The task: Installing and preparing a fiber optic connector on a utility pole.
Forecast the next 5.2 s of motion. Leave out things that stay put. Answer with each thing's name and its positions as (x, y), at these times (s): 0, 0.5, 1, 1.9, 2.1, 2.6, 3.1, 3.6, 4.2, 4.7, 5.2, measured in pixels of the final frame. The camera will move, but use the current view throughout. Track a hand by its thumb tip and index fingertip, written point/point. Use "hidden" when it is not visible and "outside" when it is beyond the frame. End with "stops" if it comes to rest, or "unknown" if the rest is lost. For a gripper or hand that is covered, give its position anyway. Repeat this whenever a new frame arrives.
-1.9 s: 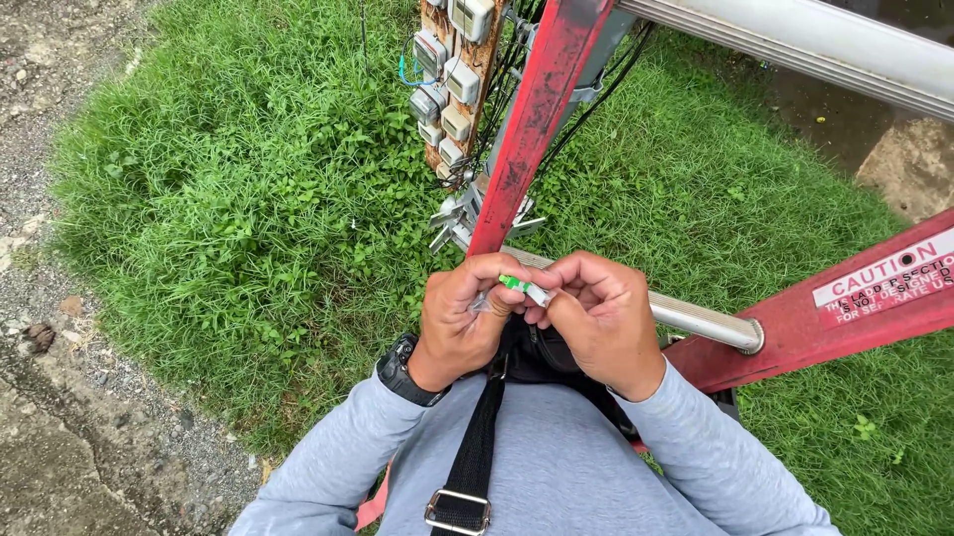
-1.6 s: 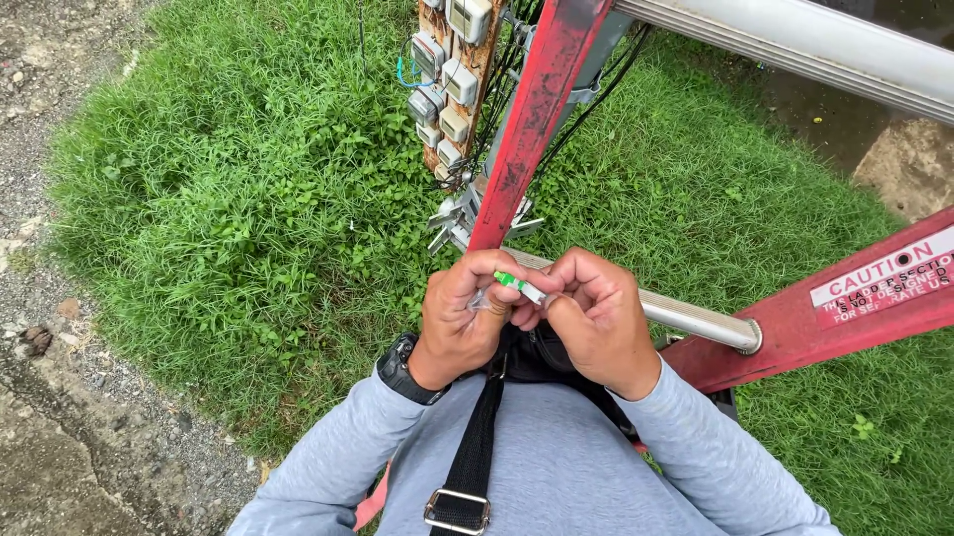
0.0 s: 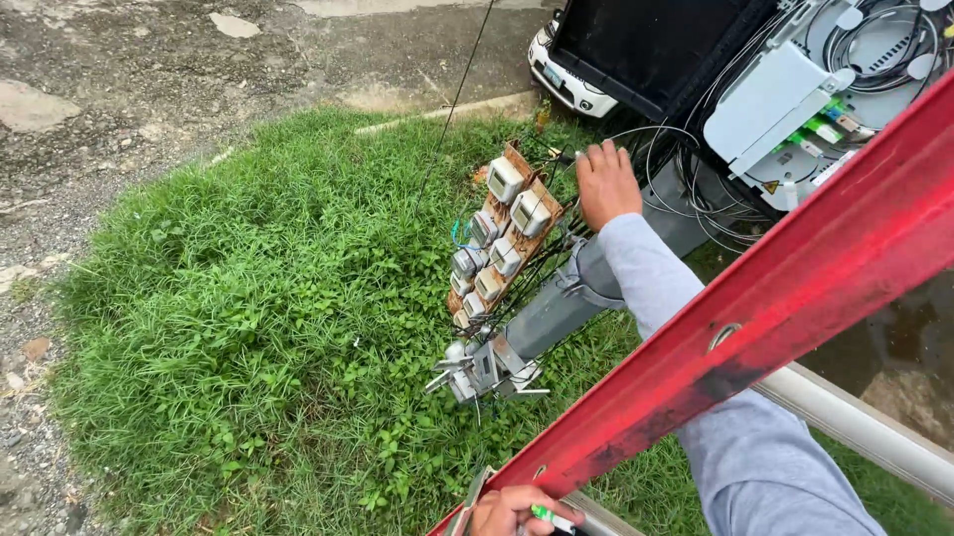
green and white fiber connector: (549, 517) (548, 525) (547, 534) (463, 323) (445, 348) (482, 433) (470, 407) (408, 406) (418, 410) (407, 392) (389, 395)
gray fiber cable with blue boot: (641, 131) (658, 133) (602, 286) (614, 281) (566, 245) (489, 391) (518, 421) (535, 442) (487, 421) (498, 416) (473, 412)
small clear plastic bag: hidden hidden hidden (423, 352) (404, 382) (430, 459) (411, 434) (354, 439) (359, 440) (352, 424) (331, 430)
right hand: (588, 178)/(582, 152) (594, 172)/(583, 149) (531, 400)/(532, 395) (541, 341)/(531, 328) (614, 341)/(603, 306) (517, 417)/(526, 371) (539, 435)/(532, 419) (551, 457)/(517, 437) (497, 435)/(485, 424) (512, 423)/(510, 415) (490, 418)/(479, 404)

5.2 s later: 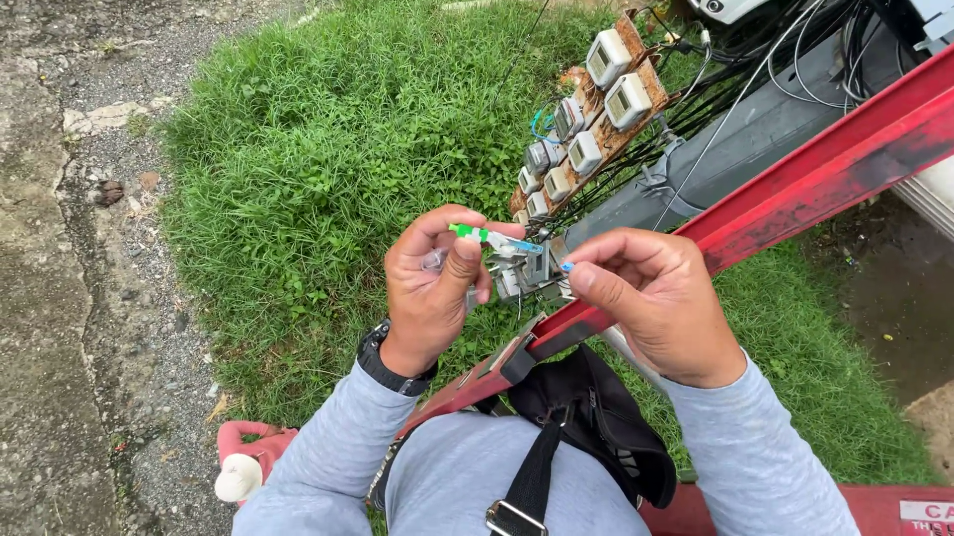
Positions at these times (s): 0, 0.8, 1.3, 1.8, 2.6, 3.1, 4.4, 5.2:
green and white fiber connector: (490, 238) (512, 249) (514, 248) (518, 242) (525, 242) (528, 243) (531, 243) (538, 244)
gray fiber cable with blue boot: (566, 268) (564, 265) (561, 260) (563, 259) (562, 258) (562, 257) (679, 217) (686, 211)
small clear plastic bag: (435, 261) (458, 269) (461, 271) (466, 269) (473, 270) (473, 270) (476, 269) (481, 267)
left hand: (471, 241)/(480, 220) (494, 253)/(504, 230) (496, 254)/(509, 232) (498, 243)/(510, 226) (510, 243)/(521, 227) (511, 244)/(521, 228) (518, 244)/(530, 227) (524, 243)/(532, 238)
right hand: (584, 274)/(572, 264) (571, 269)/(568, 266) (569, 268)/(559, 247) (566, 263)/(565, 270) (566, 257)/(565, 265) (566, 260)/(565, 262) (565, 264)/(576, 252) (561, 269)/(566, 207)

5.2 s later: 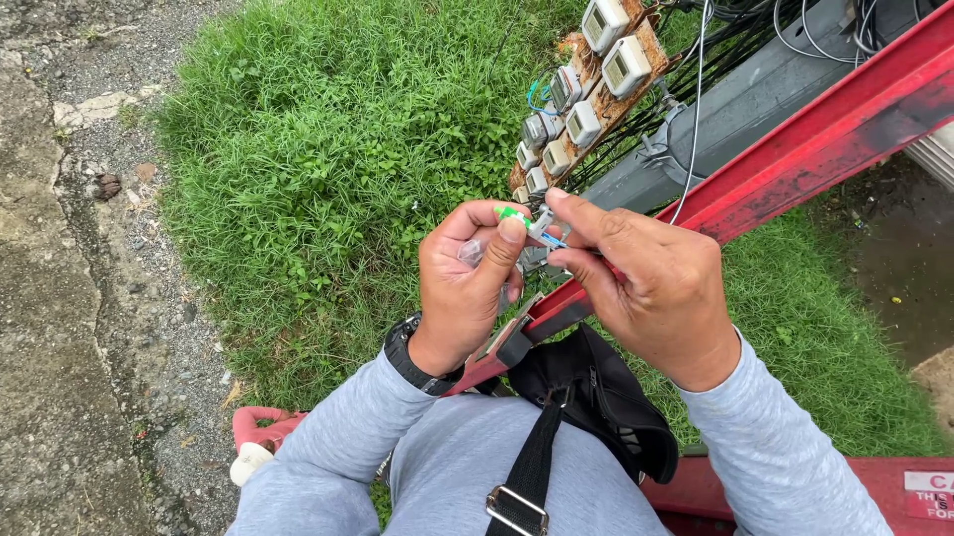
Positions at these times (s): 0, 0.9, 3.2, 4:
small clear plastic bag: (471, 252) (480, 258) (497, 336) (641, 384)
left hand: (515, 226)/(524, 219) (523, 233)/(537, 215) (503, 276)/(532, 291) (590, 255)/(676, 332)
right hand: (554, 252)/(557, 186) (550, 243)/(555, 218) (565, 343)/(582, 321) (666, 409)/(667, 366)

